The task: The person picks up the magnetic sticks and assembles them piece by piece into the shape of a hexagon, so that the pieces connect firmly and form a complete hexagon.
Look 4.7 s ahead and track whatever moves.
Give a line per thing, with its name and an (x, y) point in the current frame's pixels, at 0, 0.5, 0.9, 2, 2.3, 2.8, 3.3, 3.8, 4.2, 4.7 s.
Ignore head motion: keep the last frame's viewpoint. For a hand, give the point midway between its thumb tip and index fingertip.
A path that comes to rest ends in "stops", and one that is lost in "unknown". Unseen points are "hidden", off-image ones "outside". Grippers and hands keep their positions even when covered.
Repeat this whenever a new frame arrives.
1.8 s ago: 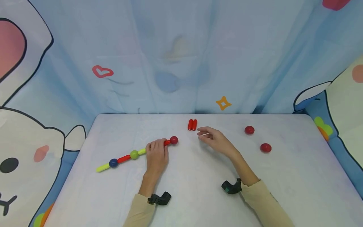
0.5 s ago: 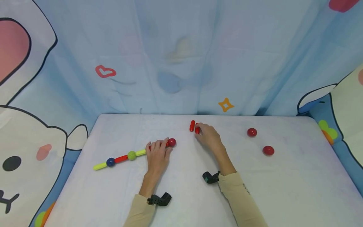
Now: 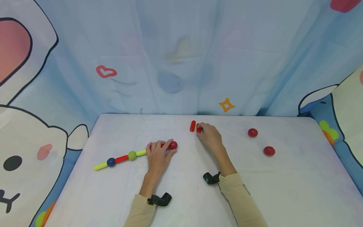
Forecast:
magnetic stick and ball chain: (136, 154) (136, 154) (137, 154) (133, 157) (133, 156) (134, 156) (133, 157) (131, 158) stops
red magnetic stick: (199, 129) (202, 130) (202, 131) (181, 141) (180, 142) (179, 143) (179, 143) (177, 144) stops
right hand: (207, 131) (213, 130) (213, 131) (193, 140) (191, 141) (190, 142) (191, 141) (191, 141) (196, 138) (197, 137)

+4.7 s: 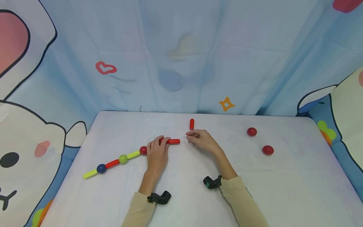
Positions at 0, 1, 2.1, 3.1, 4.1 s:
red magnetic ball: (268, 150) (268, 150) (268, 150) (265, 147) (238, 132)
right hand: (197, 135) (245, 116) (270, 134) (269, 145) (246, 131)

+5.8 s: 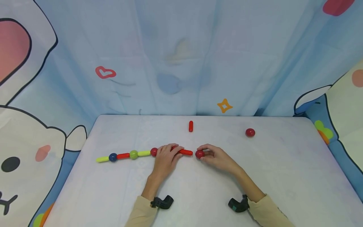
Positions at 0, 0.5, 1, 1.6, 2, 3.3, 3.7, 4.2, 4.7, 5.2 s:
magnetic stick and ball chain: (138, 154) (138, 154) (138, 154) (130, 157) (130, 156) (125, 158) (124, 158) (120, 161) stops
red magnetic stick: (187, 152) (187, 152) (187, 153) (178, 149) (178, 148) (173, 148) (172, 147) (168, 145) stops
red magnetic ball: (200, 154) (198, 155) (197, 155) (188, 149) (188, 148) (183, 147) (181, 147) (176, 144) (177, 145) (176, 141)
left hand: (193, 150) (193, 150) (193, 150) (186, 147) (187, 146) (182, 146) (180, 146) (179, 144) stops
right hand: (208, 154) (207, 154) (206, 154) (207, 152) (208, 152) (209, 153) (209, 153) (209, 153) (206, 142) (201, 129)

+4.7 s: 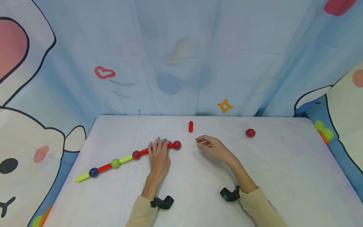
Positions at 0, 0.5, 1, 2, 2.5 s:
red magnetic stick: (168, 146) (168, 143) (168, 137) stops
red magnetic ball: (177, 145) (176, 142) (176, 134) stops
left hand: (180, 144) (180, 142) (179, 135) stops
right hand: (206, 142) (201, 129) (199, 127) (203, 132) (202, 128)

